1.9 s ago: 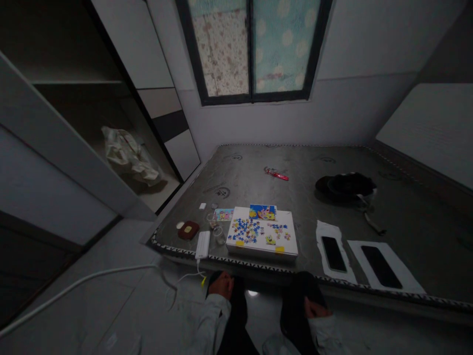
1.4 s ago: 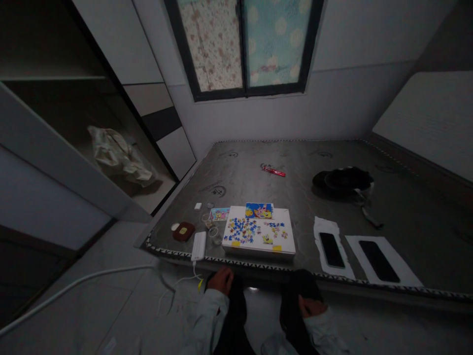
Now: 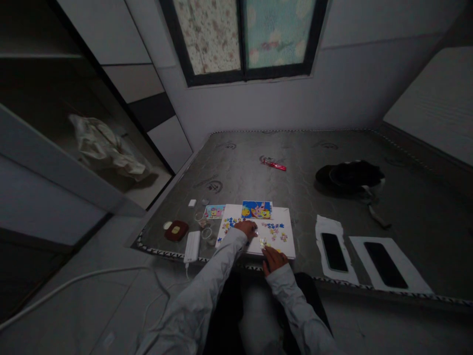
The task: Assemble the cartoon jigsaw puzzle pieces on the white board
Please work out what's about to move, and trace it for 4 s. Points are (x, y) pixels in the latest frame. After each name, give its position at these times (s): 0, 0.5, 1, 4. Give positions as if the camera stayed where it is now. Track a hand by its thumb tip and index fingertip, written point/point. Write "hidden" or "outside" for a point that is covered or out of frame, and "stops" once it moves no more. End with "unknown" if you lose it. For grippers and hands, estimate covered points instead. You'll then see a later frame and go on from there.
left hand: (255, 237)/(256, 229) (255, 236)/(256, 230) (231, 236)/(232, 234) (221, 267)/(224, 275)
right hand: (265, 259)/(262, 250) (269, 261)/(265, 254) (298, 277)/(293, 275) (292, 283)/(288, 287)

